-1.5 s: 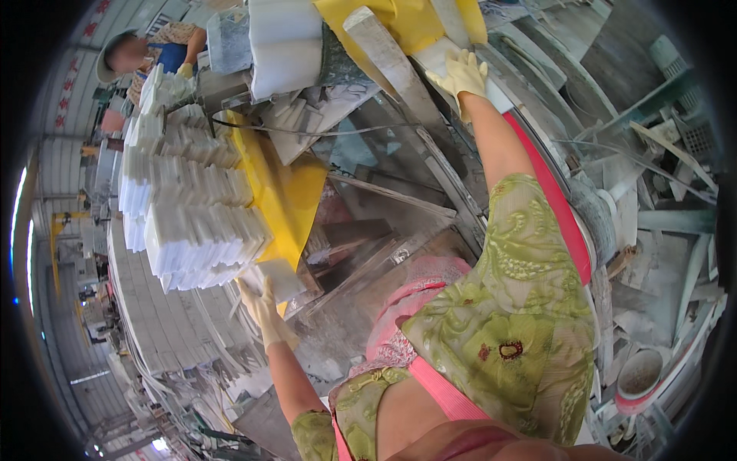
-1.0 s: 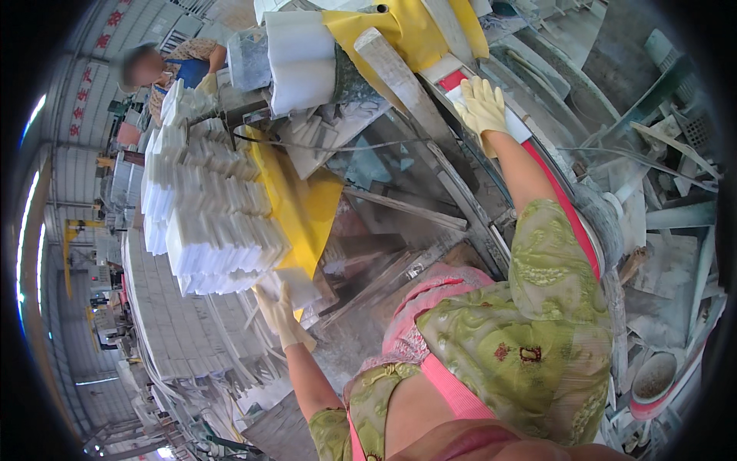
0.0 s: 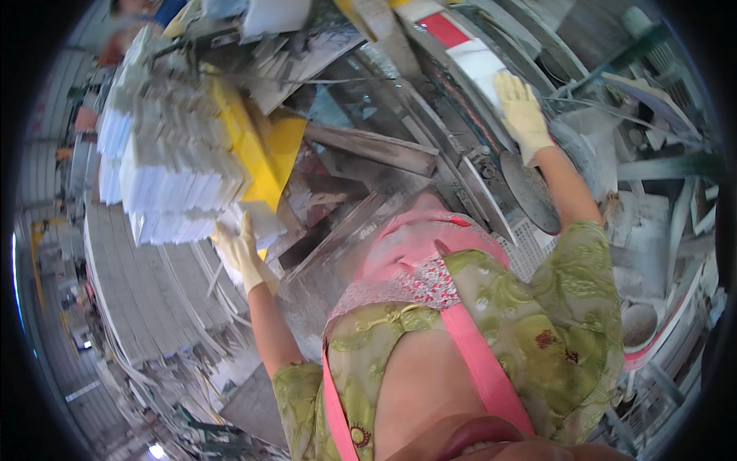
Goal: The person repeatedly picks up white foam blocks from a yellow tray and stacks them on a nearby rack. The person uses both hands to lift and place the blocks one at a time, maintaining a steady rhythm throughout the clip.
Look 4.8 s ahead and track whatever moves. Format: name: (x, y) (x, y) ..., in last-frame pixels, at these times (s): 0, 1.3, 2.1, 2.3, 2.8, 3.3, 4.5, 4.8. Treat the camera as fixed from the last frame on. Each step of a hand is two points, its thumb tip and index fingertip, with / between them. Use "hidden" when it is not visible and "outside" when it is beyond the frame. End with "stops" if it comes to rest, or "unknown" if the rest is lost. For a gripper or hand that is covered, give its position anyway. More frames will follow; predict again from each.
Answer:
small bunch of white marble tiles: (497, 88) (470, 48) (275, 179) (277, 188) (273, 206) hidden hidden hidden
left hand: (248, 213)/(217, 219) (259, 210)/(222, 220) (265, 203)/(230, 214) (263, 205)/(232, 213) (248, 212)/(222, 229) (272, 215)/(223, 229) (273, 226)/(225, 214) (281, 234)/(234, 211)
right hand: (504, 103)/(499, 74) (473, 61)/(485, 57) (267, 195)/(276, 185) (266, 209)/(270, 192) (293, 236)/(274, 195) (284, 228)/(272, 207) (243, 222)/(235, 207) (250, 226)/(239, 206)

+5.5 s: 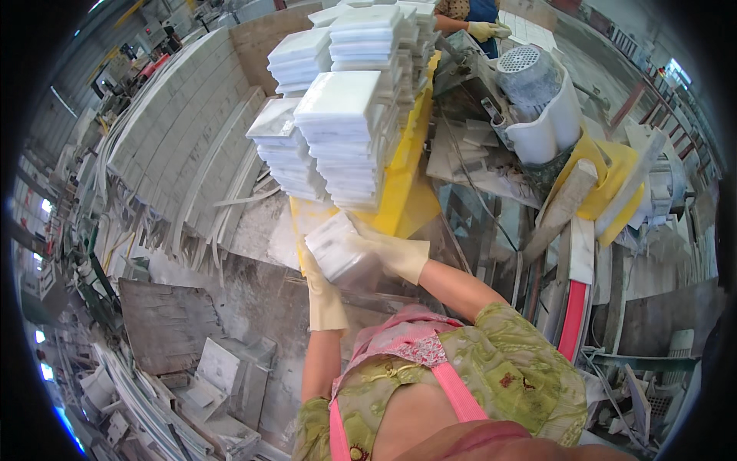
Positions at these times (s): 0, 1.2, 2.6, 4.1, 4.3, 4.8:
bundle of white marble tiles: (340, 248) (340, 251) (342, 253) (376, 251) (341, 265) (201, 215)
left hand: (304, 245)/(314, 230) (316, 253)/(305, 236) (343, 282)/(329, 216) (357, 284)/(358, 222) (324, 291)/(328, 230) (201, 235)/(204, 194)

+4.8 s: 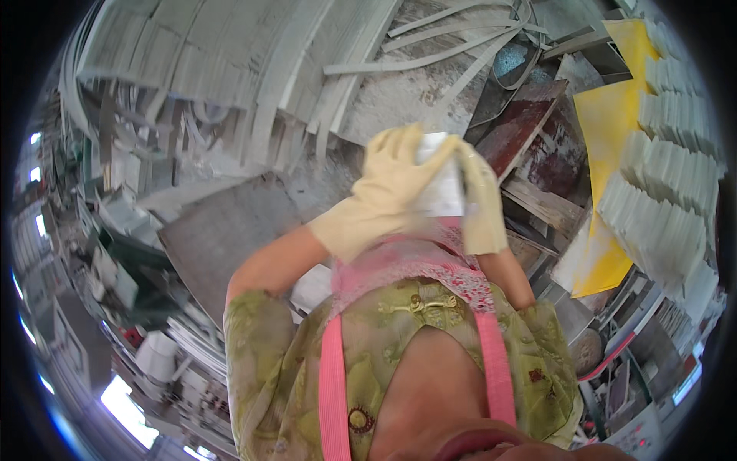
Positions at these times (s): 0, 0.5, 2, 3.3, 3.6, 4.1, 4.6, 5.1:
bundle of white marble tiles: (435, 176) (324, 67) outside outside outside outside outside outside
left hand: (426, 213)/(457, 140) (310, 97)/(326, 24) outside outside stops
right hand: (466, 151)/(448, 141) (349, 51)/(344, 45) outside outside outside outside outside outside

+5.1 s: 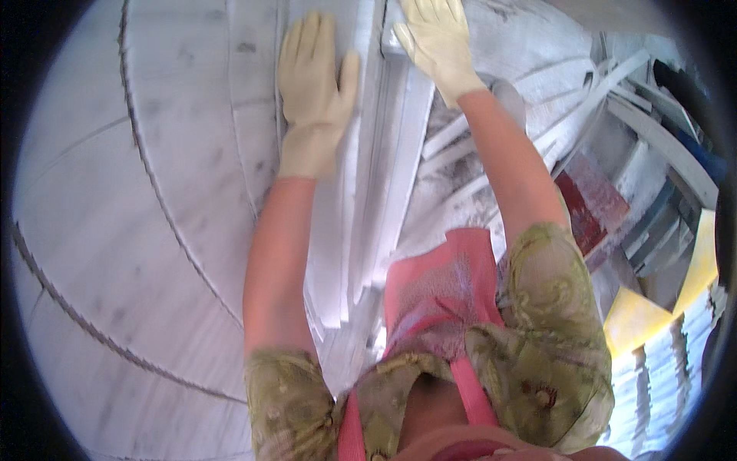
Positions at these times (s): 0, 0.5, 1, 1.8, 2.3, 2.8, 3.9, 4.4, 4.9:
small bunch of white marble tiles: hidden hidden hidden hidden hidden (592, 421) (605, 412) (600, 411) (611, 405)
left hand: (353, 54)/(328, 18) (355, 51)/(330, 14) (353, 43)/outside (332, 361)/(330, 335) (519, 386)/(506, 380) (561, 406)/(570, 401) (602, 385)/(608, 377) stops
right hand: (398, 23)/outside outside (612, 200)/(607, 178) (506, 328)/(497, 326) (517, 331)/(512, 328) (543, 336)/(539, 331) (599, 357)/(612, 361) (601, 359)/(612, 361) (611, 353)/(624, 357)

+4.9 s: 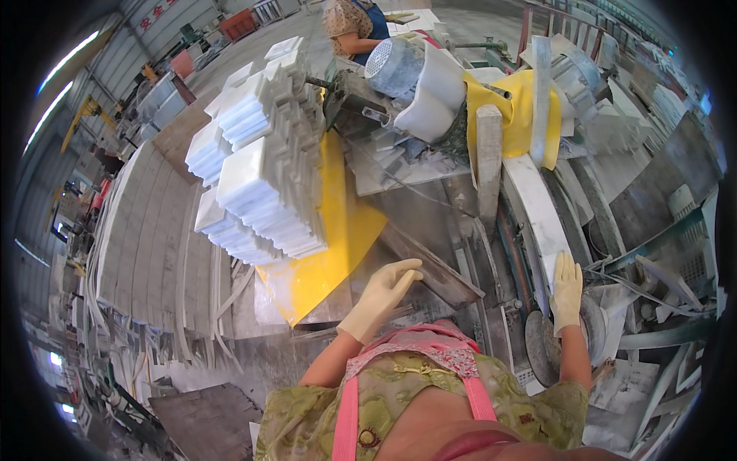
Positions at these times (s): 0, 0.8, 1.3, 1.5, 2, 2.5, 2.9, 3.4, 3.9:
small bunch of white marble tiles: (558, 263) (394, 265) (300, 282) (295, 283) (279, 279) (285, 281) stops
left hand: (415, 276)/(419, 268) (342, 290)/(346, 284) (319, 277)/(297, 277) (308, 273)/(293, 276) (293, 275)/(283, 275) (299, 278)/(286, 277) stops
right hand: (556, 288)/(562, 256) (412, 267)/(412, 268) (298, 292)/(311, 280) (313, 318)/(310, 288) (553, 277)/(563, 243) (539, 271)/(554, 240) (541, 271)/(555, 244) (541, 274)/(556, 247) (542, 278)/(557, 250)

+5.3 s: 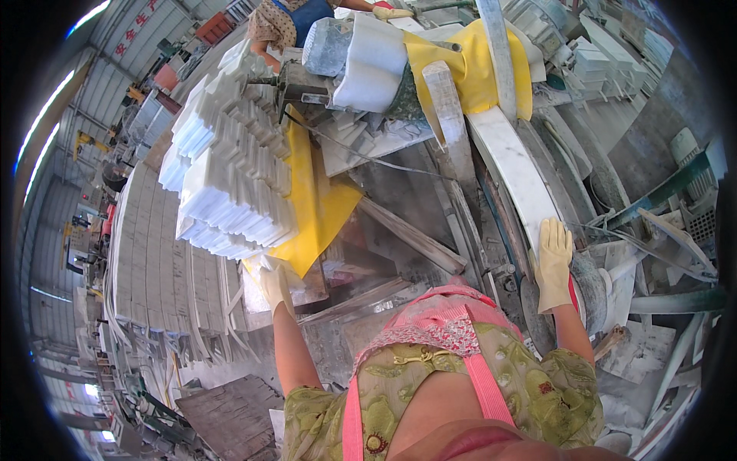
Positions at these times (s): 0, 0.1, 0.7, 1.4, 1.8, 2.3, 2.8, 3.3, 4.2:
small bunch of white marble tiles: (547, 233) (547, 234) (536, 217) (533, 202) (434, 205) (290, 263) (286, 270) hidden hidden
white marble tile: hidden hidden hidden hidden (518, 192) (518, 192) (518, 192) (518, 192) (527, 180)
right hand: (534, 251)/(547, 220) (535, 251)/(547, 221) (534, 233)/(532, 205) (531, 218)/(533, 190) (430, 205)/(434, 202) (282, 274)/(290, 258) (281, 301)/(287, 263) (432, 194)/(436, 182) (506, 176)/(516, 156)

